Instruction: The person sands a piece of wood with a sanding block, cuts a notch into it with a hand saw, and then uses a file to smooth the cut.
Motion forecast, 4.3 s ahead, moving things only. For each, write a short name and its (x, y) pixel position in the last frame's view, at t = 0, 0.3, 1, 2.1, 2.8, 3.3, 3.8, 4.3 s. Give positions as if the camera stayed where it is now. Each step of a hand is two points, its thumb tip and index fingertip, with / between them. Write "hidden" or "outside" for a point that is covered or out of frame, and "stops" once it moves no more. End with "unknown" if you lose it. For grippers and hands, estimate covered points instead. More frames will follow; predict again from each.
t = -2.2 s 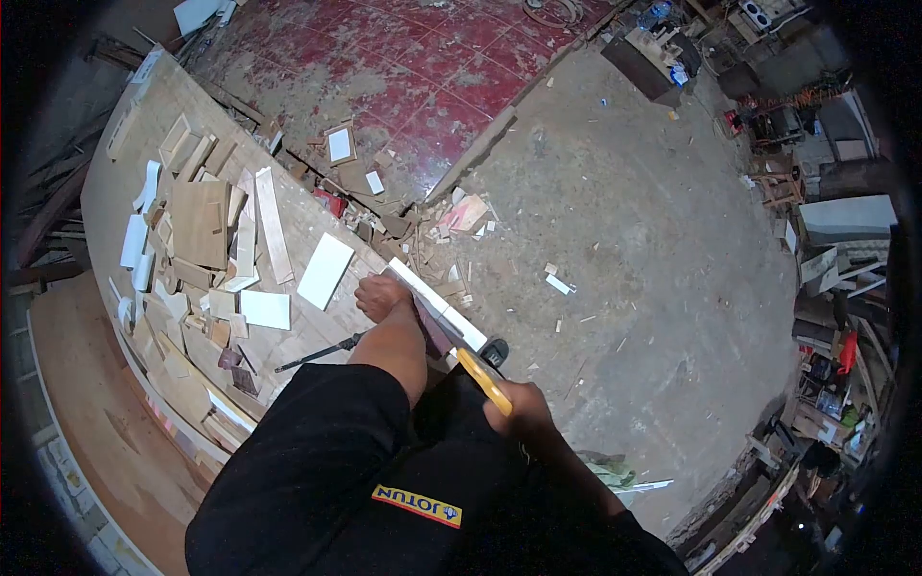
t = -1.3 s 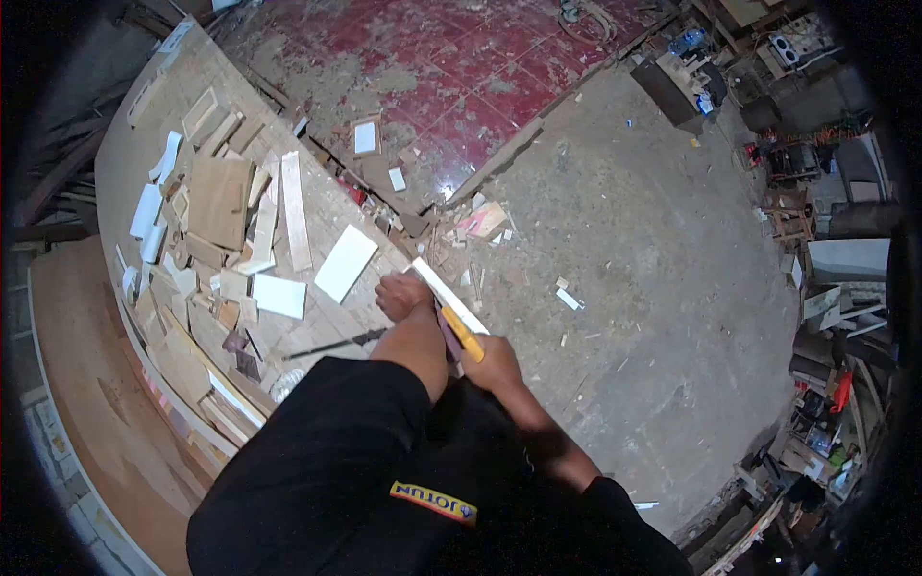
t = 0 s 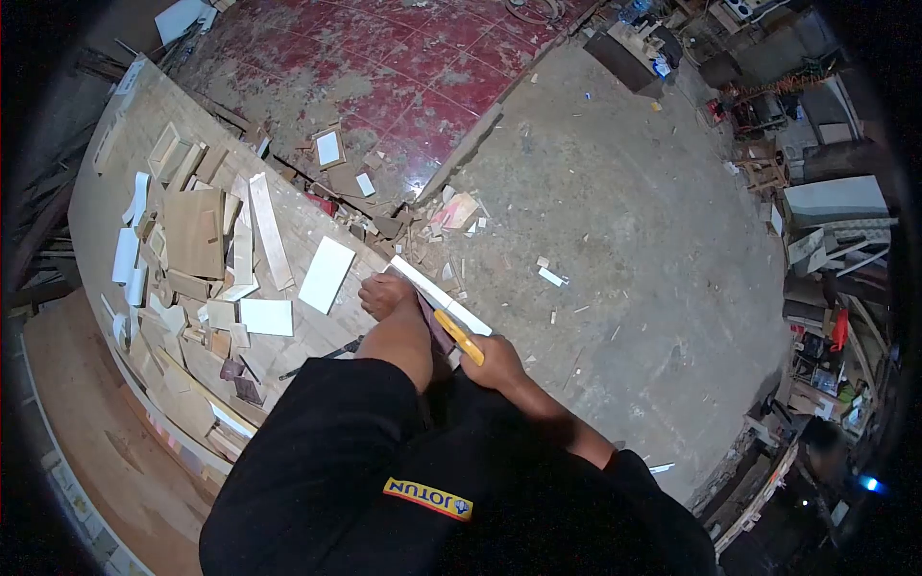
hand saw with yellow handle: (435, 312) (456, 333) (445, 317) (448, 323) (457, 330) (436, 310) (427, 299) (426, 301)
right hand: (462, 352)/(469, 347) (491, 383)/(495, 376) (475, 360)/(483, 356) (479, 369)/(484, 361) (489, 381)/(492, 375) (465, 357)/(469, 345) (452, 342)/(456, 334) (445, 337)/(452, 330)

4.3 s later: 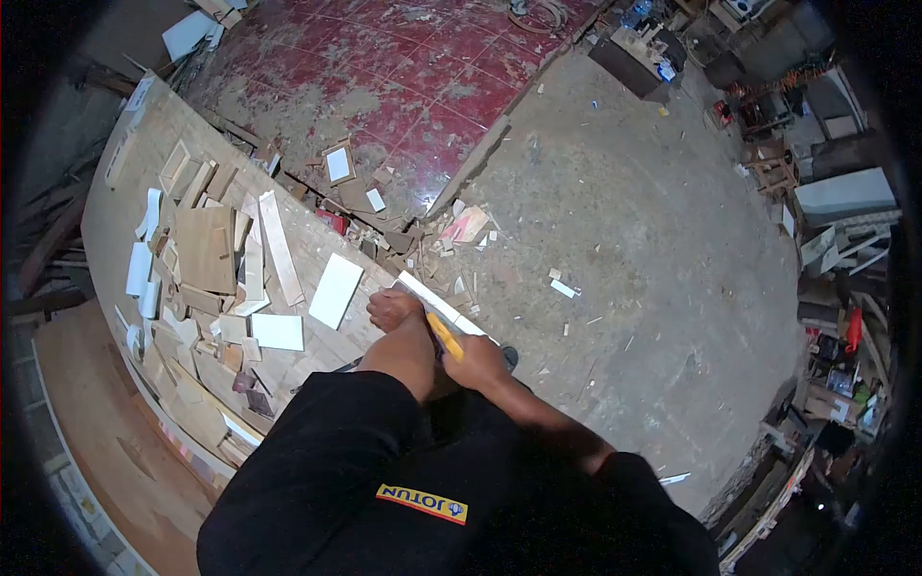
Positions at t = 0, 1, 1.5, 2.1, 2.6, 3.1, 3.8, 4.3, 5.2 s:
hand saw with yellow handle: (431, 317) (463, 344) (459, 343) (465, 350) (441, 326) (432, 313) (437, 321) (441, 326) (469, 355)
right hand: (450, 353)/(457, 346) (492, 392)/(494, 380) (487, 389)/(492, 383) (492, 395)/(495, 385) (466, 367)/(472, 359) (456, 351)/(461, 342) (455, 362)/(463, 355) (460, 374)/(467, 368) (497, 404)/(500, 397)

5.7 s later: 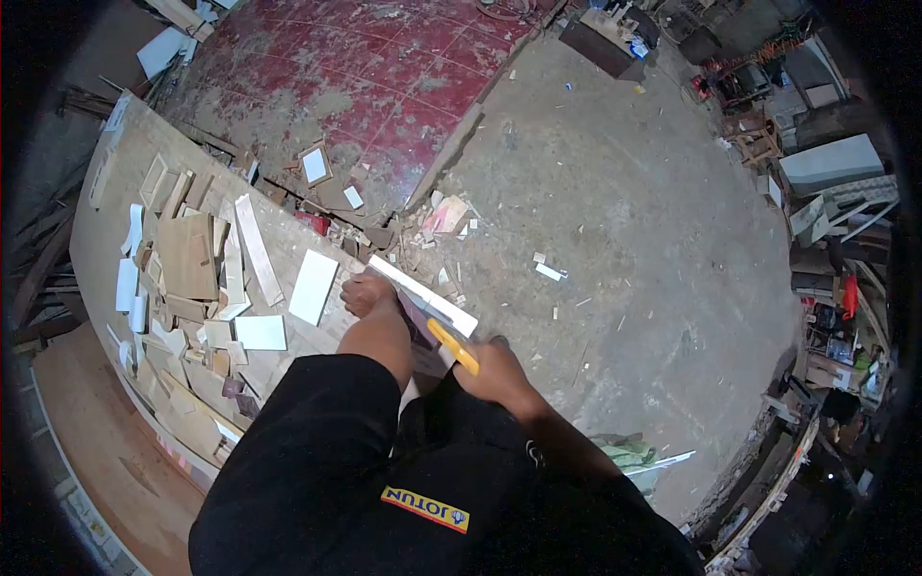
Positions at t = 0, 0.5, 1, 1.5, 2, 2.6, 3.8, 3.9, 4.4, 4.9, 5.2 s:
hand saw with yellow handle: (428, 320) (411, 303) (408, 298) (410, 301) (413, 296) (418, 280) (559, 85) (534, 101) (494, 216) (471, 226) (451, 242)
white wooden board with cuts: (422, 295) (422, 293) (416, 288) (396, 307) (386, 323) (376, 287) (392, 285) (389, 273) (422, 233) (439, 270) (431, 292)
maroon sanding block: (412, 321) (415, 329) (412, 322) (406, 332) (332, 365) (323, 369) stops
left hand: (354, 275)/(352, 283) (356, 275)/(354, 284) (354, 275)/(352, 285) (341, 290)/(339, 295) (286, 339)/(270, 343) (411, 327)/(394, 319) (406, 337)/(391, 335) (408, 323)/(392, 325) (424, 280)/(411, 283) (431, 304)/(426, 300) (429, 319)/(421, 320)
right hand: (459, 365)/(464, 355) (437, 344)/(444, 337) (426, 330)/(437, 324) (438, 341)/(446, 334) (453, 344)/(457, 338) (470, 299)/(476, 301) (615, 143)/(620, 156) (586, 171)/(590, 177) (553, 272)/(557, 268) (531, 289)/(541, 274) (513, 304)/(524, 288)

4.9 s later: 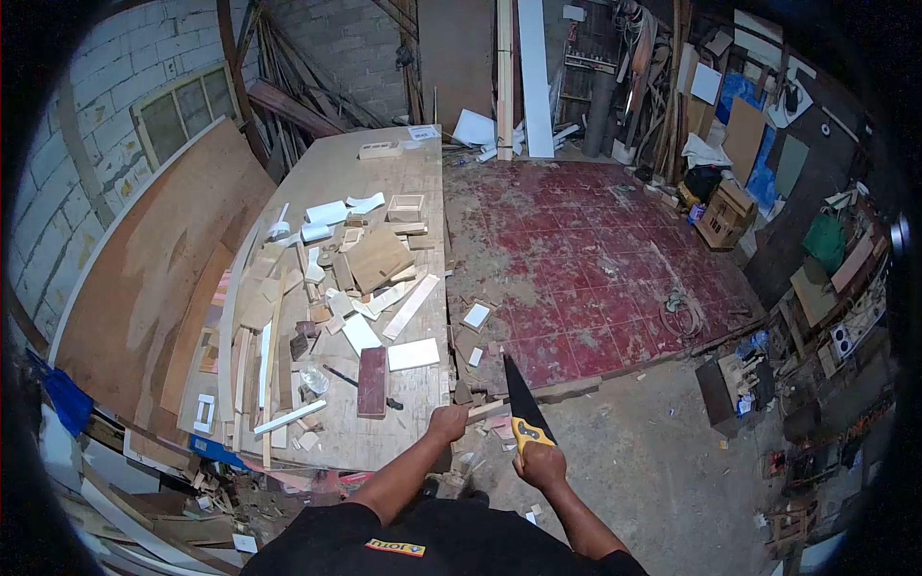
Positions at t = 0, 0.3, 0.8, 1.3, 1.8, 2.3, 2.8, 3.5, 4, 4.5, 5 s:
hand saw with yellow handle: (523, 408) (506, 404) (465, 371) (380, 333) (368, 344) stops
white wooden board with cuts: (486, 409) (470, 414) (365, 414) (318, 423) (301, 421) (305, 404) (315, 394) (410, 407) (446, 413) (449, 407) (442, 397)
thin dark metal file-like tool: (356, 384) (356, 384) (356, 384) (356, 384) (356, 384) (354, 379) (374, 445) (421, 431) (457, 439) (467, 419) (465, 399)
left hand: (463, 418)/(463, 416) (453, 424)/(448, 421) (354, 439)/(348, 436) (314, 446)/(313, 443) (296, 448)/(301, 444) (305, 434)/(308, 426) (315, 424)/(316, 415) (399, 429)/(402, 423) (434, 436)/(435, 429) (444, 433)/(443, 425) (429, 420)/(431, 410)
right hand: (518, 458)/(531, 457) (502, 455)/(516, 453) (456, 436)/(463, 422) (380, 396)/(386, 374) (381, 386)/(385, 377) (385, 409)/(389, 406) (391, 467)/(398, 470) (447, 462)/(449, 453) (491, 465)/(486, 445) (507, 444)/(492, 429) (500, 424)/(486, 406)

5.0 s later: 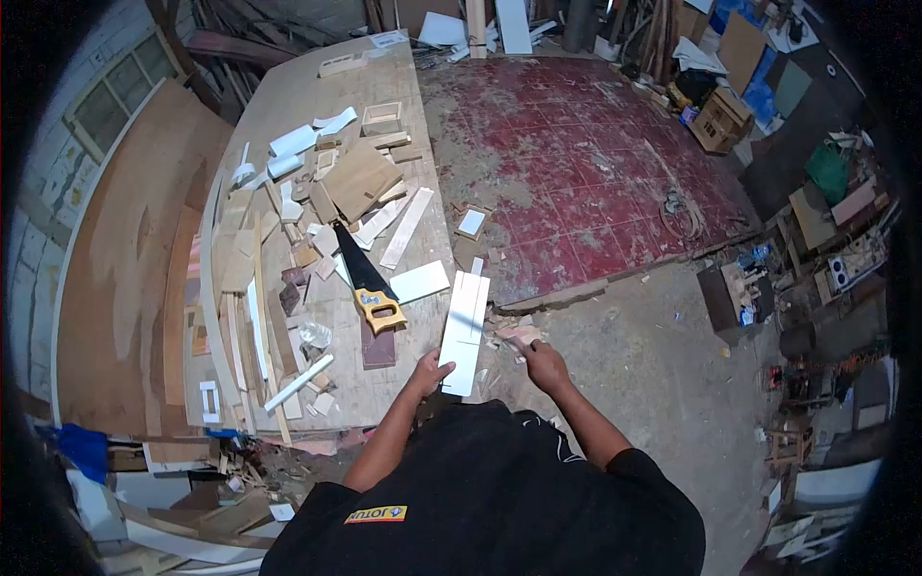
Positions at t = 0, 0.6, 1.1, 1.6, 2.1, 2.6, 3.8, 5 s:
white wooden board with cuts: (464, 333) (459, 333) (471, 360) (460, 361) (465, 355) (468, 348) (470, 348) (464, 343)
maroon sanding block: (377, 341) (377, 341) (377, 341) (377, 341) (377, 341) (377, 341) (383, 376) (452, 379)
thin dark metal file-like tool: (490, 331) (537, 339) (496, 358) (482, 335) (486, 335) (492, 324) (490, 345) (486, 345)
left hand: (455, 363)/(453, 349) (452, 360)/(452, 353) (459, 384)/(451, 385) (450, 392)/(439, 373) (463, 377)/(452, 328) unknown
right hand: (533, 355)/(515, 337) (531, 373)/(542, 363) (479, 380)/(492, 377) (470, 372)/(477, 367) (474, 369)/(481, 363) (479, 361)/(485, 354) (477, 367)/(481, 358) (472, 370)/(478, 357)

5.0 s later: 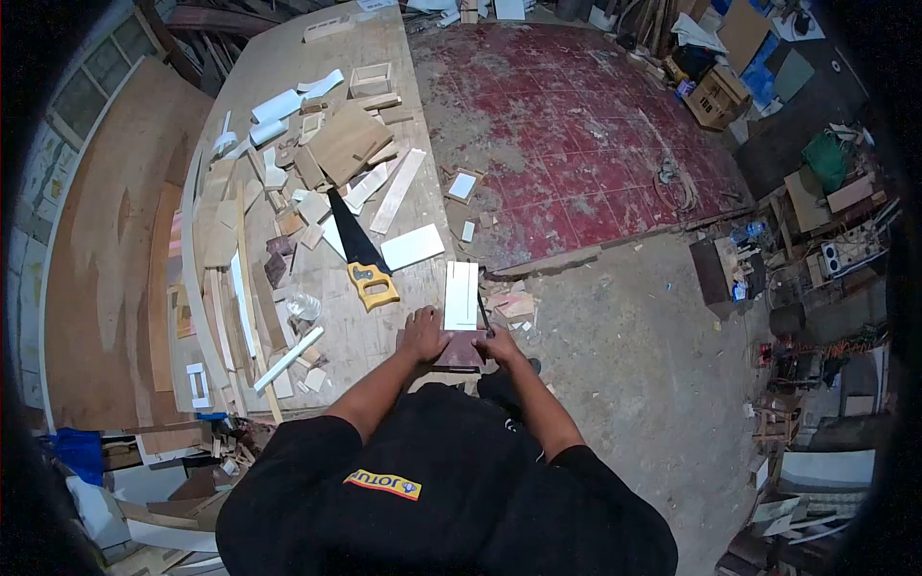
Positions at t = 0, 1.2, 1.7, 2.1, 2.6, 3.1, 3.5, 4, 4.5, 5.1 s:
maroon sanding block: (449, 348) (452, 340) (451, 339) (428, 342) (421, 343) (450, 341) (443, 342) (427, 342) (426, 342) (439, 340)
thin dark metal file-like tool: (484, 312) (486, 296) (494, 290) (470, 271) (467, 275) (470, 267) (475, 258) (472, 277) (466, 286) (464, 288)
left hand: (451, 337)/(439, 312) (460, 304)/(444, 289) (456, 309)/(443, 291) (453, 310)/(442, 288) (454, 311)/(453, 284) stops
right hand: (471, 340)/(476, 325) (480, 330)/(485, 314) (493, 316)/(502, 308) (475, 304)/(481, 296) (474, 297)/(478, 279) (488, 307)/(491, 292) (480, 289)/(488, 284) (475, 305)/(479, 308) (472, 315)/(479, 317) (464, 321)/(478, 322)

